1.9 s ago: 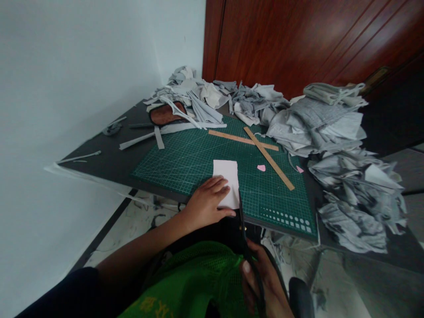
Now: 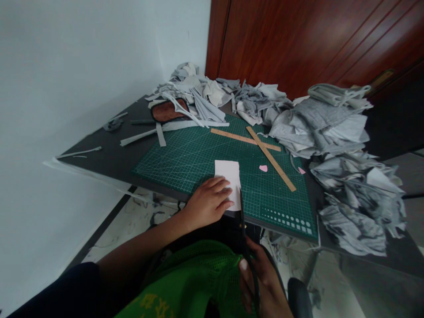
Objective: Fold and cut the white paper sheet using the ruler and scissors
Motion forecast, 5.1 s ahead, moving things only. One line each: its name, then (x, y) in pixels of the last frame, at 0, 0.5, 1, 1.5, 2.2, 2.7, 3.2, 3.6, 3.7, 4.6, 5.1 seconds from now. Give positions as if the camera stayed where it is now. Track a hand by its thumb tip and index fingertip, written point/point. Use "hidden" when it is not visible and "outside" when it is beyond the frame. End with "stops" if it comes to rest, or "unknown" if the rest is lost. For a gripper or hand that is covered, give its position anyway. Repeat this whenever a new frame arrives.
white paper sheet: (228, 184) (228, 184) (229, 190) (228, 190) (228, 192) (228, 191) (228, 191) (228, 191) (228, 191) (229, 199) (229, 200)
black scissors: (244, 236) (245, 236) (251, 245) (247, 227) (246, 227) (246, 227) (246, 227) (246, 227) (246, 228) (254, 243) (248, 228)
left hand: (232, 204)/(235, 195) (232, 205)/(234, 195) (232, 198)/(233, 183) (228, 193)/(230, 180) stops
right hand: (242, 258)/(239, 239) (243, 257)/(239, 240) (255, 272)/(247, 253) (248, 242)/(244, 232) (245, 241)/(242, 233) (245, 243)/(241, 233) (245, 243)/(241, 234) (245, 243)/(240, 235) (245, 243)/(241, 234) (261, 269)/(250, 256) (254, 246)/(248, 234)

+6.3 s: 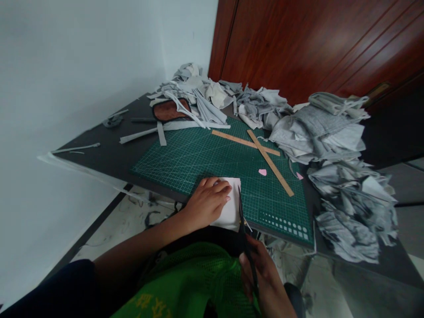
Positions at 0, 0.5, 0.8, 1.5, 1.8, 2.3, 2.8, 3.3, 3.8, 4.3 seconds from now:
black scissors: (244, 234) (244, 233) (244, 233) (243, 234) (244, 234) (244, 233) (243, 225) stops
right hand: (243, 252)/(241, 239) (244, 252)/(241, 238) (243, 254)/(242, 239) (242, 254)/(242, 239) (242, 254)/(241, 239) (243, 253)/(240, 239) (246, 239)/(243, 231) (243, 236)/(241, 226) (242, 238)/(242, 228) (242, 239)/(242, 229)

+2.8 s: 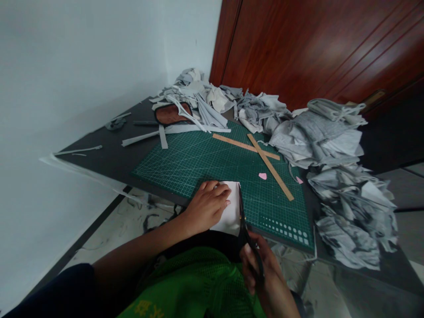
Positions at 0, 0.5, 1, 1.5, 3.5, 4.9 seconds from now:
white paper sheet: (227, 208) (227, 208) (226, 208) (227, 207) (216, 181) (215, 181)
black scissors: (244, 230) (243, 227) (242, 227) (242, 227) (246, 241) (242, 234)
left hand: (229, 203)/(232, 195) (229, 203)/(232, 196) (229, 203)/(232, 196) (229, 203)/(232, 196) (231, 202)/(236, 185) (235, 209)/(234, 183)
right hand: (247, 244)/(244, 236) (244, 241)/(242, 231) (243, 243)/(243, 232) (243, 244)/(242, 233) (250, 266)/(240, 251) (242, 254)/(238, 244)

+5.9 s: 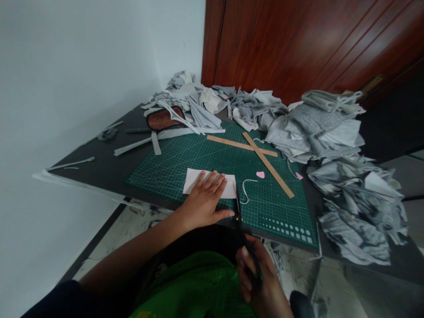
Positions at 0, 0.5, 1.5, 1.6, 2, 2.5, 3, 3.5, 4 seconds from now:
black scissors: (240, 227) (240, 227) (239, 225) (239, 224) (239, 224) (240, 224) (238, 215) stops
right hand: (245, 245)/(241, 238) (244, 247)/(241, 239) (238, 244)/(238, 233) (239, 245)/(237, 234) (237, 245)/(237, 235) (244, 240)/(240, 235) (238, 229)/(236, 224) (236, 229)/(235, 224) (238, 229)/(236, 227)

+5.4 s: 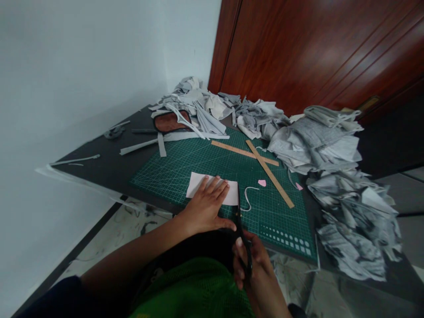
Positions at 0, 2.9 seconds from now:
white paper sheet: (213, 189) (228, 194)
black scissors: (240, 223) (255, 260)
left hand: (237, 233)/(230, 188) (224, 216)/(236, 200)
right hand: (241, 237)/(237, 232) (264, 292)/(256, 279)

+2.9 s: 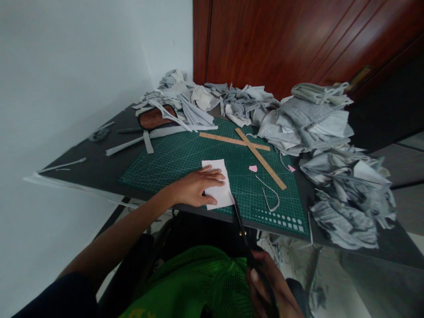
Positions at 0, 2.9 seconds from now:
white paper sheet: (217, 184) (219, 193)

